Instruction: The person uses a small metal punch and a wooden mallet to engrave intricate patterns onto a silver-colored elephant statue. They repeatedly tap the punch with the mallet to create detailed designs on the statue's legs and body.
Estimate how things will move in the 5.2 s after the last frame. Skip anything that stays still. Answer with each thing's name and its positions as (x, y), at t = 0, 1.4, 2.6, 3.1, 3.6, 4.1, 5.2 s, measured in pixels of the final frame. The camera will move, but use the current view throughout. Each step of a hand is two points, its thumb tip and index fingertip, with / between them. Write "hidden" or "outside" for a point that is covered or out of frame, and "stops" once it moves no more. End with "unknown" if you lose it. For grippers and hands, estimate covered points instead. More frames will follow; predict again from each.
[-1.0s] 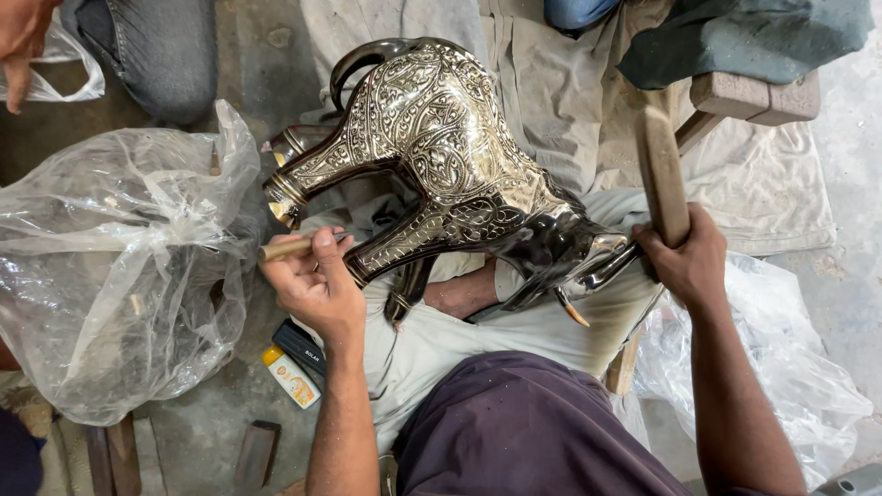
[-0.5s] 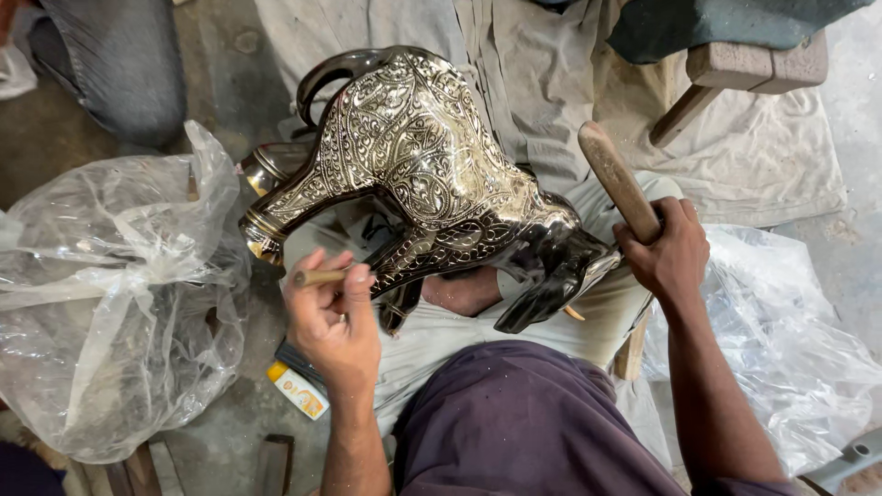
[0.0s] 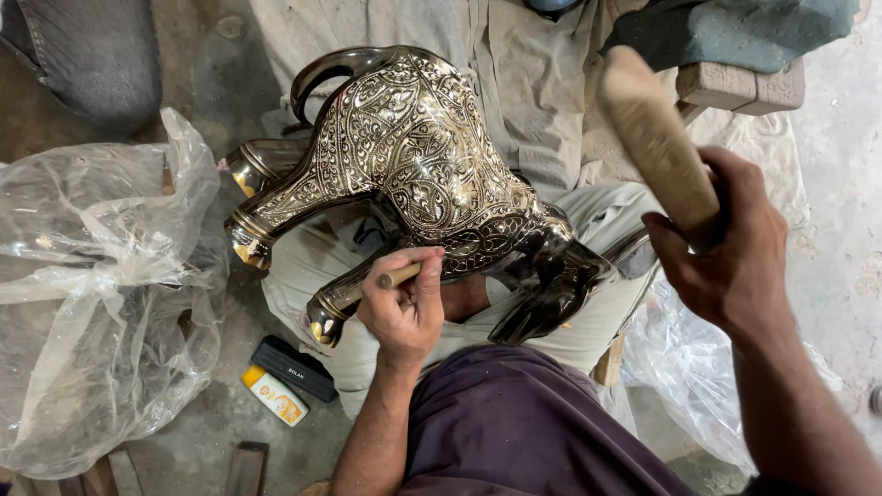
flat wooden mallet stick: (667, 158) (573, 226) (620, 240) (623, 259) (611, 252) (603, 239) (510, 248)
left hand: (433, 261)/(407, 259) (441, 282)/(423, 265) (447, 284)/(449, 269) (457, 282)/(454, 270) (452, 285)/(443, 276) (441, 289)/(434, 273) (450, 287)/(447, 268)
right hand: (658, 216)/(694, 164) (557, 232)/(504, 191) (566, 251)/(520, 222) (580, 251)/(520, 230) (566, 254)/(535, 210) (590, 232)/(588, 181) (525, 221)/(526, 190)

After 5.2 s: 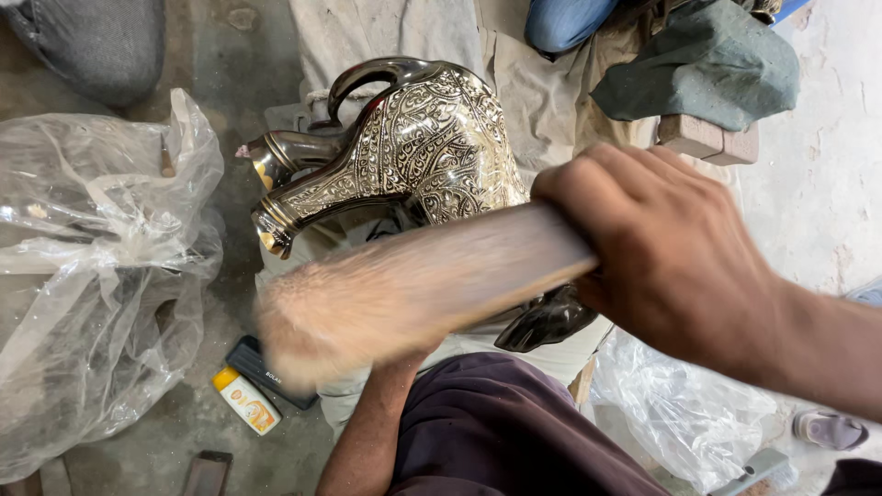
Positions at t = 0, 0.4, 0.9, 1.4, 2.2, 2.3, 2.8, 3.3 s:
flat wooden mallet stick: (537, 248) (534, 262) (653, 218) (529, 239) (591, 215) (558, 218) (534, 226) (519, 239)
left hand: (443, 293)/(441, 275) (443, 290)/(448, 278) (436, 289)/(439, 275) (434, 288)/(435, 274) (429, 286)/(423, 270) (433, 287)/(425, 267) stops
right hand: (553, 223)/(559, 194) (552, 227)/(553, 209) (548, 222)/(562, 198) (545, 209)/(542, 193) (546, 211)/(555, 189) (531, 212)/(533, 184) (536, 219)/(529, 181) (535, 223)/(537, 183)

